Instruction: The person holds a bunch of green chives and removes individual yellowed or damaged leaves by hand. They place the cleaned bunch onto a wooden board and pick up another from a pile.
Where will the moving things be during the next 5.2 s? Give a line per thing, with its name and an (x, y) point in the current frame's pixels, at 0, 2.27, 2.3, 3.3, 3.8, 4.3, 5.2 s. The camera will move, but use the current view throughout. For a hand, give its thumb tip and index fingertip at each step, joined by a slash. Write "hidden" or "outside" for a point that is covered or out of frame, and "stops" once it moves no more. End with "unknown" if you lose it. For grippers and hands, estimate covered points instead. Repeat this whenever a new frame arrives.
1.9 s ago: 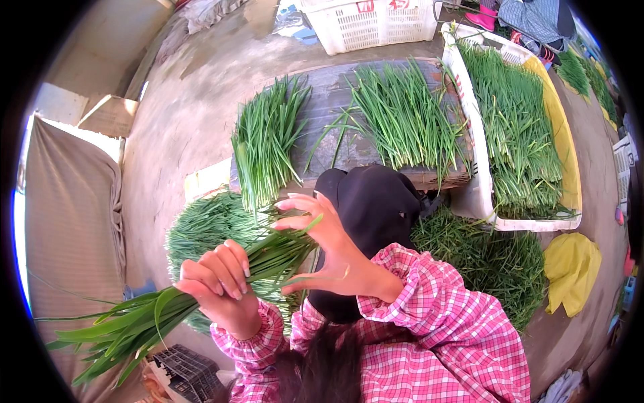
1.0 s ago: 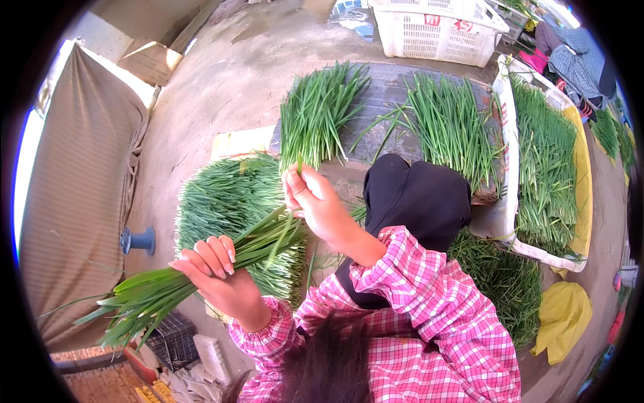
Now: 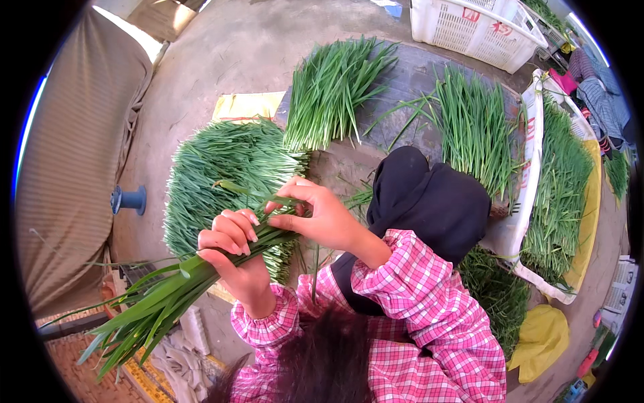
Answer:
bunch of green chives: (199, 272) (198, 292) (196, 291) (179, 294) (205, 260) (279, 278) (312, 288)
left hand: (200, 254)/(232, 253) (130, 343)/(162, 333) (125, 341)/(158, 334) (110, 314)/(140, 326) (126, 250)/(144, 267) (157, 211)/(183, 244) (180, 239)/(214, 268)
right hand: (272, 225)/(272, 207) (308, 171)/(312, 173) (306, 172)/(308, 176) (315, 182)/(310, 189) (577, 319)/(576, 315) (477, 325)/(472, 272) (427, 339)/(443, 284)

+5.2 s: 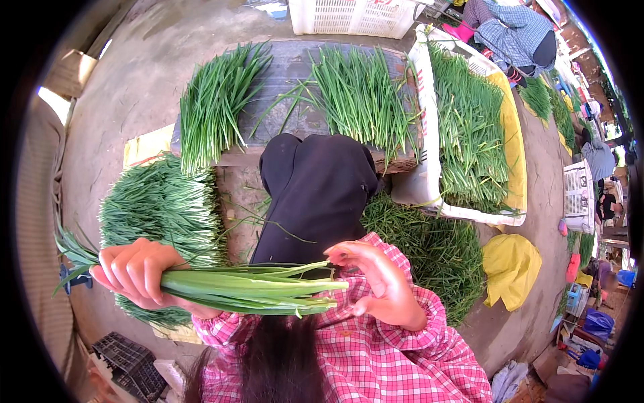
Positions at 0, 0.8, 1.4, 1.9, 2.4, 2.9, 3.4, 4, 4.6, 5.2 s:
bunch of green chives: (211, 285) (213, 261) (222, 242) (224, 241) (232, 242) (227, 284) (226, 305) (218, 262) (248, 274) (246, 254)
left hand: (95, 267)/(126, 287) (100, 260)/(137, 285) (109, 243)/(143, 272) (121, 224)/(139, 258) (124, 222)/(144, 259) (120, 223)/(136, 260) (117, 238)/(136, 280) (124, 218)/(138, 255) (144, 221)/(166, 262) (143, 210)/(161, 243)
right hand: (348, 305)/(343, 245) (356, 254)/(352, 245) (315, 268)/(301, 269) (381, 215)/(348, 221) (347, 264)/(330, 255) (337, 252)/(325, 218) (304, 260)/(296, 241) (456, 260)/(456, 271) (360, 289)/(323, 270) (398, 269)/(394, 269)

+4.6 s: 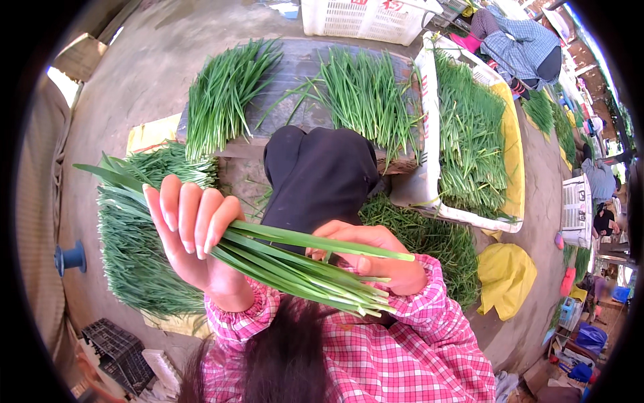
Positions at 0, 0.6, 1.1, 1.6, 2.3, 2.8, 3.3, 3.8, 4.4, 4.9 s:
bunch of green chives: (247, 247) (246, 231) (252, 227) (255, 232) (255, 235) (257, 233) (256, 225) (233, 219) (251, 224) (252, 218)
left hand: (149, 187)/(167, 228) (148, 179)/(163, 212) (153, 177)/(165, 210) (155, 175)/(170, 214) (164, 173)/(179, 214) (172, 168)/(187, 209) (165, 170)/(183, 205) (139, 184)/(153, 217) (162, 184)/(177, 218) (178, 176)/(191, 208)
right hand: (357, 268)/(321, 250) (395, 255)/(391, 256) (375, 271)/(348, 237) (381, 279)/(327, 252) (381, 294)/(323, 262) (344, 296)/(316, 259) (362, 270)/(343, 238) (439, 239)/(449, 218) (360, 243)/(357, 240) (361, 242)/(363, 245)

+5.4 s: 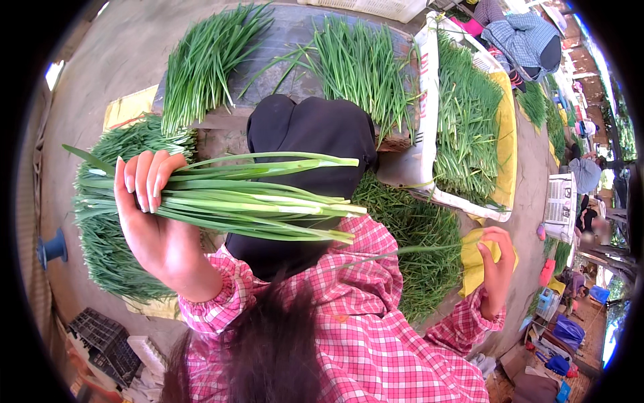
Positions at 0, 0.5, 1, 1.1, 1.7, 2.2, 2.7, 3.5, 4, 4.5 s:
bunch of green chives: (221, 196) (231, 209) (231, 210) (221, 205) (198, 251) (213, 262) (230, 252) (233, 252) (199, 228) (221, 235)
left hand: (124, 158)/(130, 197) (135, 158)/(141, 197) (137, 156)/(146, 195) (129, 158)/(138, 196) (76, 219)/(109, 266) (76, 256)/(119, 295) (90, 285)/(152, 303) (94, 249)/(155, 293) (78, 208)/(110, 251) (95, 196)/(122, 247)
right hand: (481, 246)/(488, 236) (372, 258)/(384, 235) (394, 271)/(401, 269) (409, 270)/(418, 266) (350, 266)/(356, 253) (339, 256)/(348, 243) (341, 241)/(352, 231) (343, 240)/(357, 234) (413, 236)/(422, 232) (369, 262)/(384, 231)

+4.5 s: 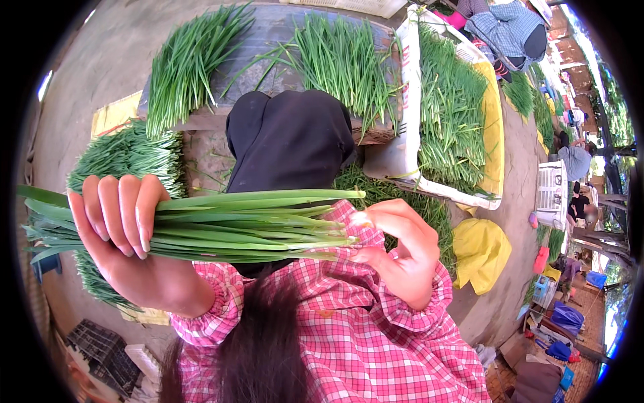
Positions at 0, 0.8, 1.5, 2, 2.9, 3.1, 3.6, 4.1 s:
bunch of green chives: (196, 227) (198, 224) (206, 217) (218, 210) (217, 210) (217, 204) (185, 188) (292, 74)
left hand: (76, 192)/(102, 241) (88, 178)/(112, 225) (99, 163)/(119, 209) (118, 150)/(124, 195) (112, 157)/(119, 199) (122, 154)/(127, 196) (168, 149)/(190, 184) (239, 236)/(268, 98)
right hand: (352, 251)/(365, 218) (359, 245)/(364, 238) (364, 243)/(367, 241) (405, 253)/(404, 238) (436, 253)/(429, 260) (418, 237)/(419, 214) (316, 221)/(303, 157) (322, 240)/(299, 223)

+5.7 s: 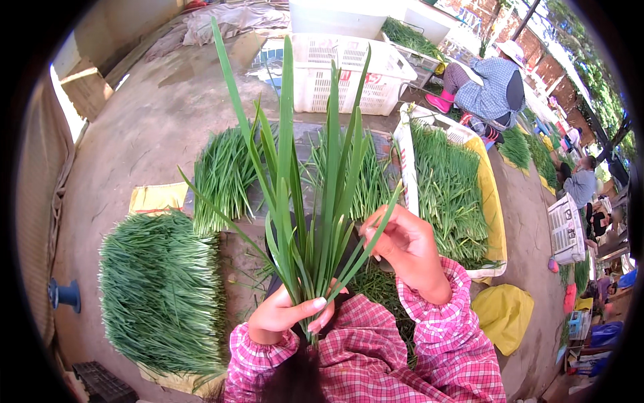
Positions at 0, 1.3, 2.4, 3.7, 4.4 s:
bunch of green chives: (307, 217) (348, 299) (360, 303) (359, 304) hidden
left hand: (322, 299)/(342, 289) (320, 346)/(325, 349) (329, 351)/(331, 355) (330, 351)/(334, 351) unknown
right hand: (368, 235)/(366, 231) (367, 324)/(368, 310) (384, 336)/(383, 329) (412, 345)/(402, 339) (406, 352)/(399, 343)

